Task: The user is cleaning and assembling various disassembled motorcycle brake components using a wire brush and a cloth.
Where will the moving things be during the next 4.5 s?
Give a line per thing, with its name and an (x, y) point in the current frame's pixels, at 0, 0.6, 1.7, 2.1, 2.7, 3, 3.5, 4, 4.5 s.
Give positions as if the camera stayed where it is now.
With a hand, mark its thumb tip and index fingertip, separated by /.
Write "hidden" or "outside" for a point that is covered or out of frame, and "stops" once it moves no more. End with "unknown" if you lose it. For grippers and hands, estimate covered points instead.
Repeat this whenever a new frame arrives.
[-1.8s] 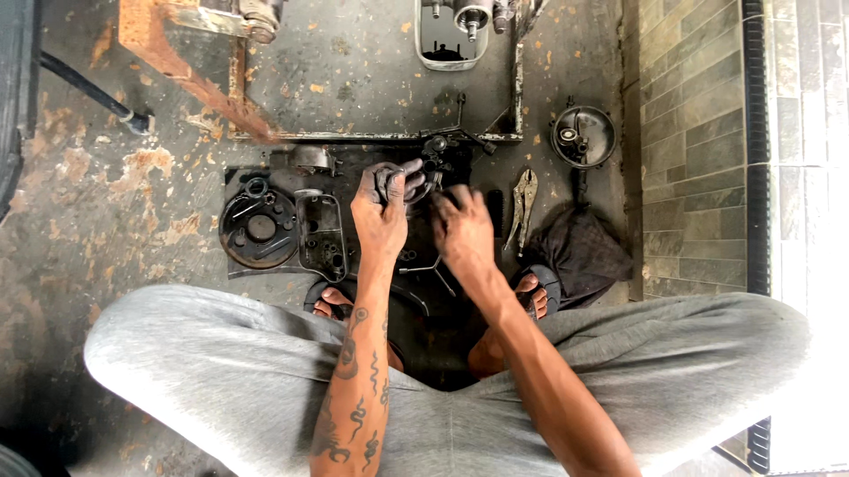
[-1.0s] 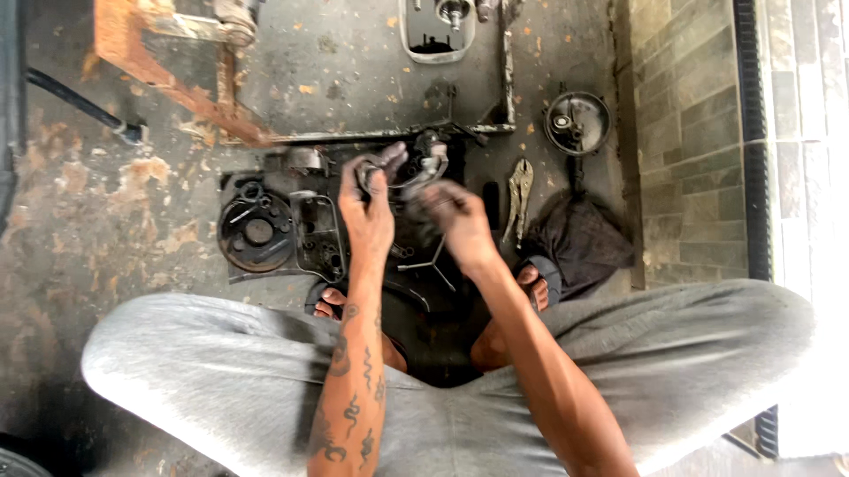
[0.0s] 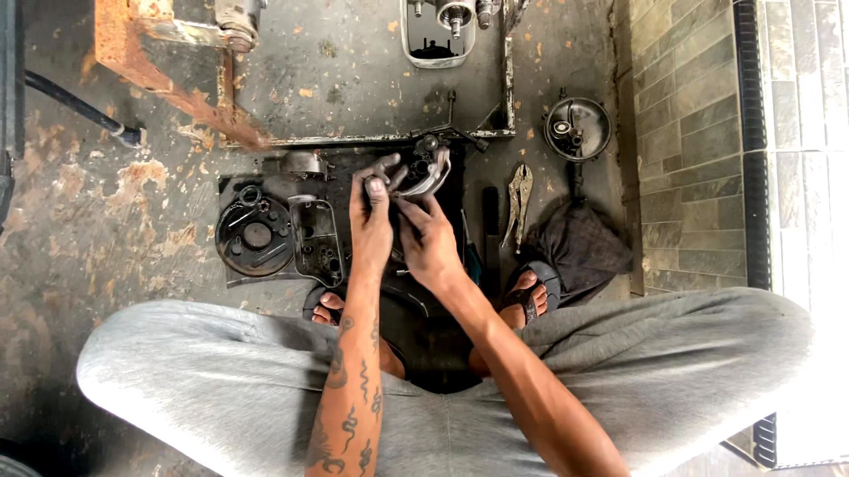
curved silver brake shoe: (423, 184) (418, 175) (406, 187) (429, 196) (407, 188) (421, 186) (420, 185) (408, 196) (408, 184)
small dirty grey cloth: (406, 212) (426, 202) (446, 194) (411, 212) (433, 168) (408, 200) (424, 182) (430, 182) (464, 183)
left hand: (373, 179)/(388, 185) (374, 176)/(389, 182) (363, 175)/(380, 177) (399, 192)/(405, 193) (376, 177)/(389, 177) (392, 184)/(401, 186) (396, 180)/(406, 180) (388, 177)/(395, 178) (358, 180)/(374, 184)
right hand: (399, 219)/(388, 200) (420, 222)/(413, 196) (441, 214)/(440, 198) (399, 233)/(405, 192) (438, 189)/(444, 184) (401, 220)/(397, 191) (416, 227)/(421, 183) (442, 225)/(425, 183) (486, 172)/(449, 175)

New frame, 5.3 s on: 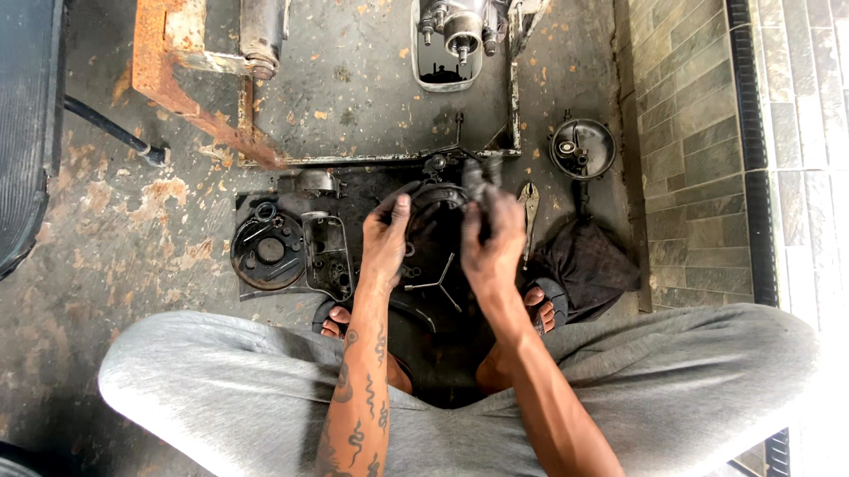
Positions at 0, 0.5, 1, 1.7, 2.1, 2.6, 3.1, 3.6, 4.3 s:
curved silver brake shoe: (438, 195) (418, 186) (433, 195) (403, 183) (420, 181) (418, 181) (410, 190) (413, 178) (412, 195)
small dirty grey cloth: (476, 182) (452, 191) (473, 196) (453, 197) (444, 197) (454, 198) (467, 191) (440, 202) (451, 203)
left hand: (405, 198)/(415, 187) (397, 194)/(408, 185) (418, 198)/(426, 188) (371, 193)/(381, 193) (397, 193)/(407, 192) (390, 192)/(395, 194) (400, 194)/(423, 185) (405, 190)/(412, 182) (416, 209)/(412, 200)
right hand: (474, 207)/(483, 191) (450, 214)/(451, 189) (443, 216)/(447, 201) (472, 204)/(460, 197) (441, 209)/(446, 186) (461, 206)/(460, 190) (486, 193)/(476, 188) (436, 222)/(441, 202) (445, 214)/(451, 217)

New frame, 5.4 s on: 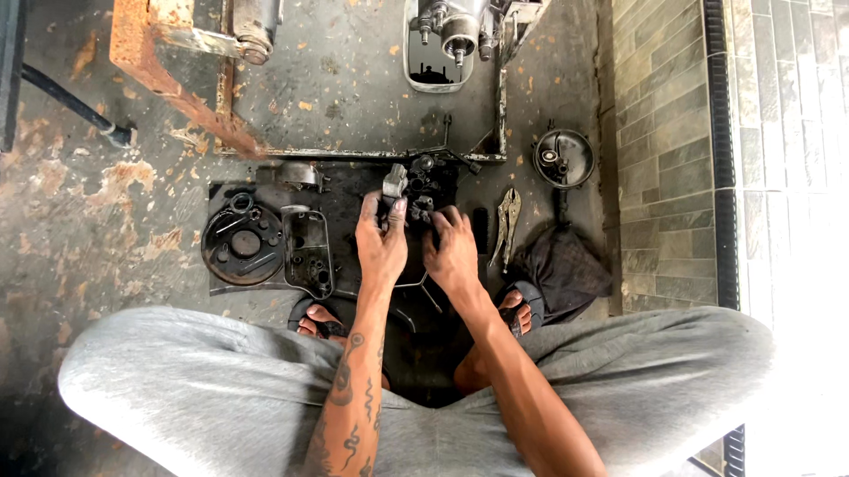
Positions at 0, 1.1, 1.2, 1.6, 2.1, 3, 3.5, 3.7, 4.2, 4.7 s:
curved silver brake shoe: (395, 196) (417, 212) (407, 192) (407, 204) (415, 210) (408, 222) (408, 230) (413, 235) (424, 240) (407, 238)
small dirty grey cloth: (424, 215) (453, 195) (421, 200) (418, 205) (451, 213) (495, 197) (447, 214) (456, 209) (452, 210) (447, 225)
left hand: (396, 199)/(394, 194) (390, 194)/(398, 179) (404, 203)/(409, 188) (399, 194)/(393, 185) (411, 200)/(413, 191) (374, 195)/(380, 178) (380, 191)/(385, 185) (379, 190)/(390, 190) (427, 207)/(420, 208) (381, 186)/(392, 192)
right hand: (428, 233)/(429, 223) (462, 207)/(449, 216) (417, 227)/(423, 201) (421, 228)/(427, 215) (455, 225)/(462, 206) (491, 193)/(486, 213) (445, 229)/(445, 200) (449, 212)/(443, 233) (443, 212)/(434, 214) (435, 229)/(428, 212)

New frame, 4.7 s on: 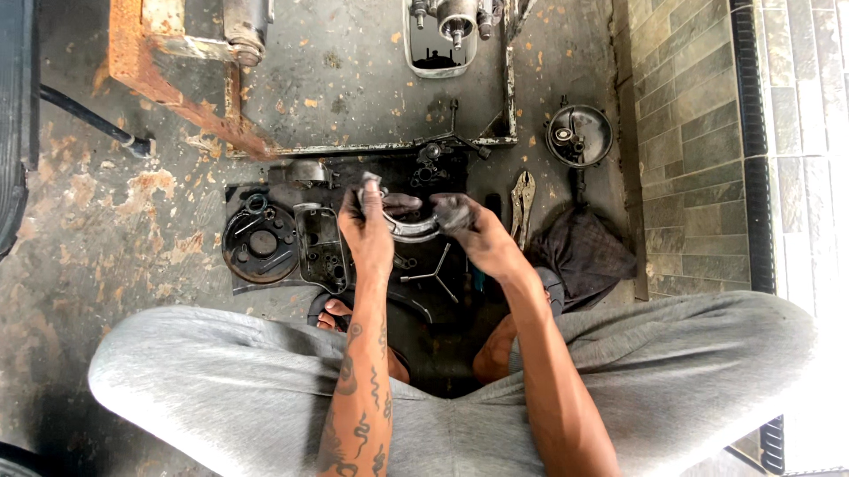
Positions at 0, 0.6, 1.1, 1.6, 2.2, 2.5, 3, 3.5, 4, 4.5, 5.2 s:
curved silver brake shoe: (410, 231) (410, 227) (428, 232) (427, 233) (431, 236) (435, 235) (431, 235) (424, 232) stops
small dirty grey cloth: (452, 215) (467, 202) (486, 190) (470, 195) (472, 194) (501, 190) (475, 190) (492, 200) (509, 199) (473, 199) (475, 205)
left hand: (379, 179)/(392, 184) (371, 181)/(392, 192) (381, 203)/(395, 204) (408, 209)/(417, 214) (413, 208)/(427, 218) (405, 205)/(421, 211) (402, 208)/(421, 214) (390, 201)/(406, 207) (381, 196)/(398, 207) (368, 203)/(384, 208) (389, 198)/(408, 212)
right hand: (441, 219)/(433, 203) (453, 199)/(441, 189) (481, 182)/(463, 194) (470, 190)/(446, 187) (471, 191)/(454, 192) (505, 190)/(462, 179) (468, 191)/(453, 193) (484, 206)/(488, 188) (490, 200)/(490, 199) (498, 181)/(472, 188) (477, 192)/(468, 196)

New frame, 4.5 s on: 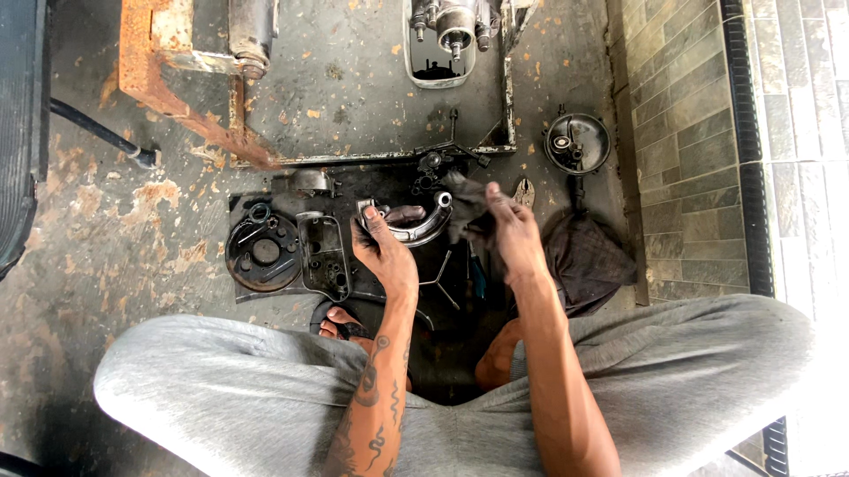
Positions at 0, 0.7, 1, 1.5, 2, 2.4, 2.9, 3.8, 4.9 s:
curved silver brake shoe: (415, 235) (421, 235) (423, 235) (426, 233) (441, 237) (424, 236) (431, 237) (423, 240) (420, 236)
small dirty grey cloth: (471, 203) (473, 209) (465, 232) (461, 226) (476, 232) (460, 212) (494, 206) (454, 215) (447, 202)
left hand: (368, 208)/(384, 213) (389, 202)/(407, 216) (394, 199)/(413, 213) (395, 193)/(416, 208) (416, 200)/(436, 212) (393, 198)/(415, 208) (386, 200)/(405, 208) (389, 199)/(405, 208) (389, 193)/(408, 203)
right hand: (495, 185)/(470, 193) (475, 196)/(466, 200) (468, 204)/(463, 202) (462, 203)/(450, 208) (484, 188)/(462, 203) (454, 193)/(443, 206) (515, 179)/(484, 193) (452, 203)/(441, 210) (453, 197)/(443, 219)

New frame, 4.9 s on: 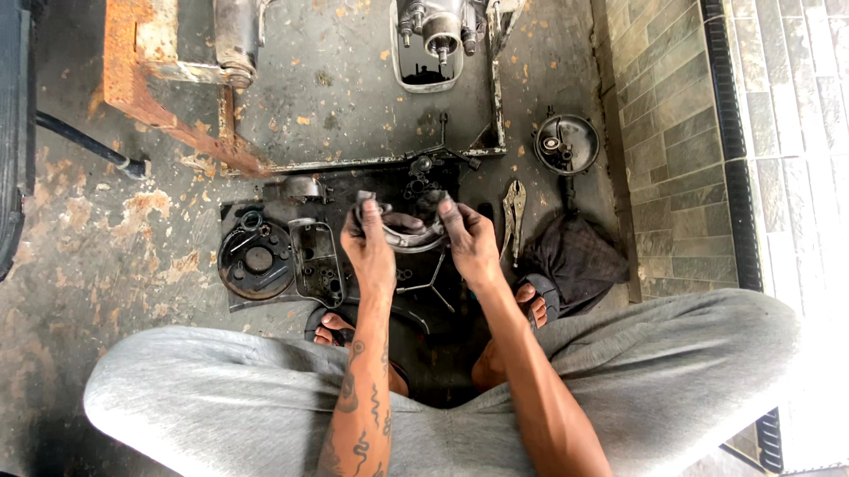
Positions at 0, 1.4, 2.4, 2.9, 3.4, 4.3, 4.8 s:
curved silver brake shoe: (410, 240) (368, 198) (388, 200) (377, 197) (378, 199) stops
small dirty grey cloth: (436, 205) (436, 222) (422, 234) (416, 242) stops
left hand: (377, 198)/(397, 207) (354, 218)/(341, 196) (376, 218)/(359, 205) (355, 216)/(347, 194) (360, 218)/(352, 197) (372, 218)/(364, 195) (370, 220)/(362, 197)
right hand: (442, 200)/(433, 222) (450, 207)/(437, 210) (421, 207)/(410, 229) (438, 217)/(420, 221) (416, 217)/(404, 218) (412, 221)/(402, 231) (420, 214)/(406, 217)

